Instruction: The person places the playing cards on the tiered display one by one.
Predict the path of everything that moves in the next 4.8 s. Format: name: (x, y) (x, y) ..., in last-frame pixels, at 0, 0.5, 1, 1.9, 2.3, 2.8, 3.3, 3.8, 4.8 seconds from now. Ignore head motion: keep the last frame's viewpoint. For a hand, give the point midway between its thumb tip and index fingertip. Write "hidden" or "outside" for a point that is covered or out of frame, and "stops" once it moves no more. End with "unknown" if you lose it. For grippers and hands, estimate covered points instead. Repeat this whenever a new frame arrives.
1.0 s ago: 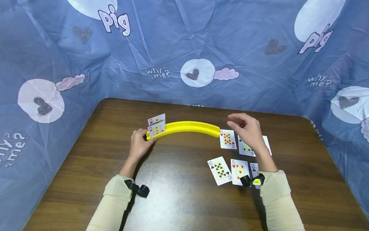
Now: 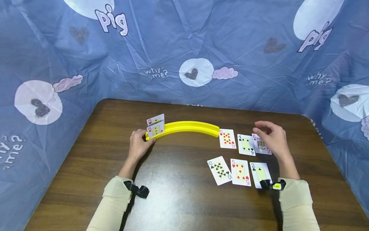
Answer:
right hand: (249, 126) (257, 128) (259, 132) (255, 139) stops

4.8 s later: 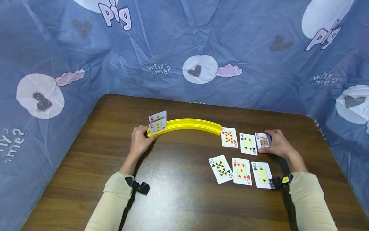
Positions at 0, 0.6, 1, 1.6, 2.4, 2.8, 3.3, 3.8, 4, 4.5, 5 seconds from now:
king of diamonds card: (264, 142) (264, 142) (264, 142) (264, 142) (265, 141) (266, 143) (269, 142) (272, 141) (274, 140) (269, 132) (262, 127)
right hand: (256, 139) (256, 140) (256, 140) (257, 139) (257, 139) (258, 140) (266, 133) (273, 132) (274, 132) (271, 125) (262, 120)

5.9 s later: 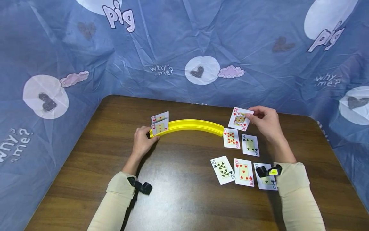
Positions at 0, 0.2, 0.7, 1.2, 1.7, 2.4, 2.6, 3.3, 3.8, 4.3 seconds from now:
king of diamonds card: (240, 119) (236, 118) (223, 116) (209, 115) (199, 114) (185, 111) (184, 111) (179, 113) (179, 116) (178, 116)
right hand: (242, 113) (236, 112) (224, 110) (210, 109) (201, 108) (187, 106) (186, 106) (181, 108) stops

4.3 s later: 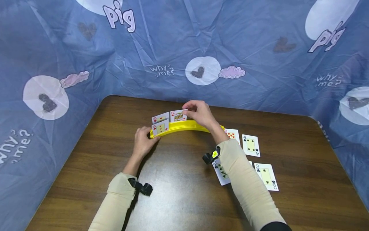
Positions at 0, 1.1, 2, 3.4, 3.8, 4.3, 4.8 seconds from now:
right hand: (181, 111) (206, 107) (229, 117) (255, 142) (259, 150) (259, 158) (259, 163)

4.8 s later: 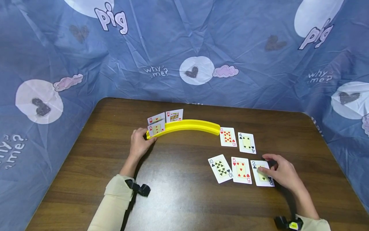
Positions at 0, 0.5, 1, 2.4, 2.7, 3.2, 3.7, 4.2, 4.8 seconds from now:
two of clubs card: (262, 174) (262, 173) (262, 172) (263, 173) (264, 172) (265, 174) (267, 172) (267, 167) (263, 155)
right hand: (255, 160) (254, 165) (252, 168) (253, 168) (254, 168) (255, 169) (264, 160) (267, 159) (263, 148)

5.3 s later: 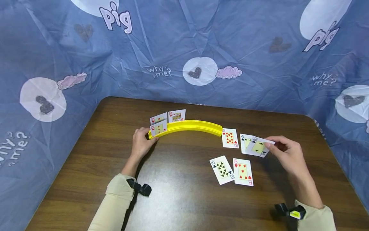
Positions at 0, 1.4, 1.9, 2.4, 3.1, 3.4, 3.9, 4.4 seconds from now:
two of clubs card: (260, 147) (227, 127) (216, 123) (205, 121) (191, 120) (186, 121) (181, 122) (178, 123)
right hand: (260, 141) (227, 121) (216, 117) (205, 114) (192, 114) (188, 115) (183, 116) (180, 117)

